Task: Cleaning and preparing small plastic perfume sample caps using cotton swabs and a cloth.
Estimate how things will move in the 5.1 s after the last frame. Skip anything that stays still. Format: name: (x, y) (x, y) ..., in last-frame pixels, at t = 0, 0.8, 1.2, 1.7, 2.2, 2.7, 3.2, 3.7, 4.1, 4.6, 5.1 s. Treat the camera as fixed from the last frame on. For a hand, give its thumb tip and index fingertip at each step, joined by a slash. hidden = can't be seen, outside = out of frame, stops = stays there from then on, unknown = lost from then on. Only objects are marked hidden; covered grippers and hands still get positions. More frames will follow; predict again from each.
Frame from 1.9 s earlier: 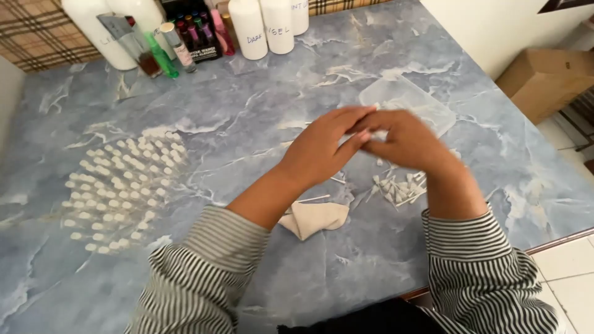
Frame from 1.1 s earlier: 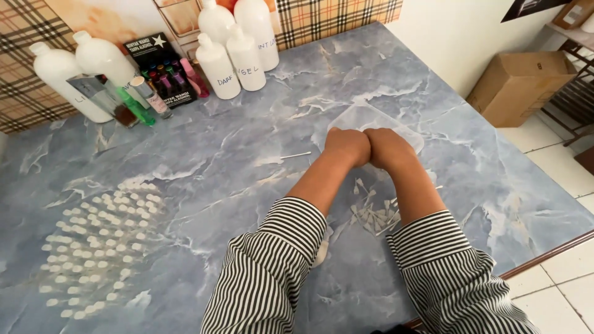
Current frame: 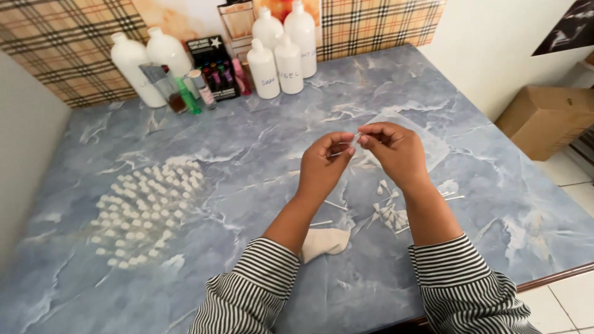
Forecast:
small clear plastic spray cap with thin tube: (355, 140) (311, 188) (311, 185) (309, 189) (308, 187) (309, 186) (308, 191) (309, 193) (308, 190) (308, 186) (308, 185)
left hand: (352, 150)/(349, 135) (307, 197)/(304, 182) (310, 197)/(309, 178) (308, 195)/(305, 181) (308, 193)/(303, 178) (307, 192)/(306, 176) (316, 198)/(306, 186) (316, 199)/(307, 184) (307, 194)/(298, 179) (310, 193)/(303, 180) (304, 192)/(305, 177)
right hand: (361, 138)/(362, 128) (316, 189)/(315, 176) (316, 189)/(313, 175) (314, 191)/(311, 180) (317, 186)/(316, 177) (315, 187)/(313, 177) (313, 191)/(310, 181) (312, 192)/(310, 184) (314, 188)/(312, 181) (314, 189)/(315, 176) (310, 194)/(310, 176)

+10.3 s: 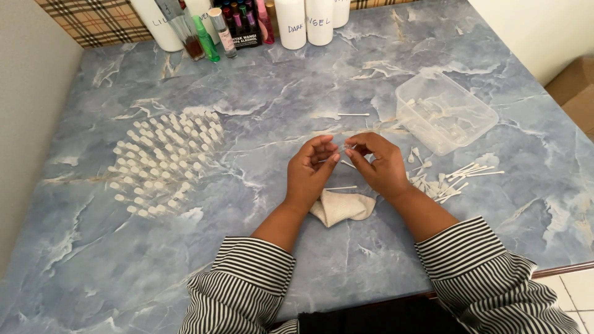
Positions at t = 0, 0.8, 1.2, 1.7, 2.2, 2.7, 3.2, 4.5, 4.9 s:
left hand: (338, 156)/(330, 137) (333, 151)/(332, 138) (337, 157)/(328, 138) (336, 156)/(329, 137) (347, 162)/(343, 140) (342, 158)/(339, 142) (340, 158)/(339, 146) (341, 157)/(339, 138) (338, 157)/(338, 137)

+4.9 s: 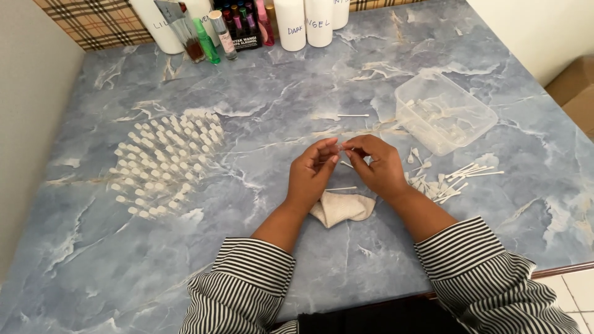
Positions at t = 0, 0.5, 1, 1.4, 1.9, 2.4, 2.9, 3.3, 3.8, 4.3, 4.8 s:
small clear plastic spray cap with thin tube: (341, 149) (339, 153) (340, 153) (330, 146) (320, 142) (314, 141) (334, 155) stops
off-white cloth: (343, 208) (343, 208) (343, 208) (343, 208) (337, 207) (339, 179) (346, 162) stops
left hand: (337, 157)/(336, 138) (337, 159)/(332, 138) (341, 161)/(335, 139) (332, 155)/(326, 136) (323, 148)/(317, 131) (317, 147)/(309, 130) (343, 161)/(335, 139) (336, 157)/(329, 138) (336, 159)/(331, 140) (335, 158)/(329, 139) (333, 155)/(332, 143)
right hand: (347, 150)/(343, 143) (346, 154)/(345, 149) (344, 153)/(344, 144) (352, 150)/(351, 144) (330, 208)/(329, 193) (347, 160)/(344, 158) (344, 151)/(350, 144) (342, 154)/(346, 151) (343, 155)/(346, 152) (343, 156)/(348, 152) (346, 154)/(350, 150)

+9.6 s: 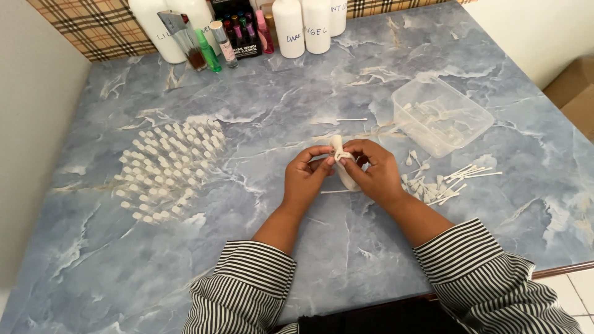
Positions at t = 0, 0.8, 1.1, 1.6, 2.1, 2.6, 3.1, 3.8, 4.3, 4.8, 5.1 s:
small clear plastic spray cap with thin tube: (331, 155) (329, 154) (328, 154) (326, 152) (335, 157) (333, 159) (328, 154) (320, 147) (321, 147) (323, 151) (327, 155)
off-white cloth: (343, 163) (341, 159) (340, 159) (341, 159) (347, 161) (345, 161) (342, 164) (327, 224) (335, 222) stops
white cotton swab: (337, 191) (337, 191) (337, 191) (337, 191) (337, 191) (337, 191) (337, 191) (337, 192) (336, 192) (343, 160) (345, 154)
left hand: (334, 158)/(330, 148) (335, 162)/(331, 146) (330, 157)/(329, 143) (322, 152)/(321, 147) (336, 158)/(332, 150) (333, 158)/(330, 150) (326, 154)/(326, 147) (323, 153)/(319, 139) (323, 155)/(319, 139) (325, 155)/(326, 142) (329, 159)/(334, 147)
right hand: (342, 157)/(346, 152) (340, 160)/(345, 153) (340, 161)/(344, 152) (343, 163)/(347, 155) (347, 160)/(354, 152) (342, 166)/(347, 156) (338, 165)/(344, 155) (324, 233)/(321, 222) (340, 193)/(341, 186) (350, 161)/(355, 162) (354, 153)/(359, 159)

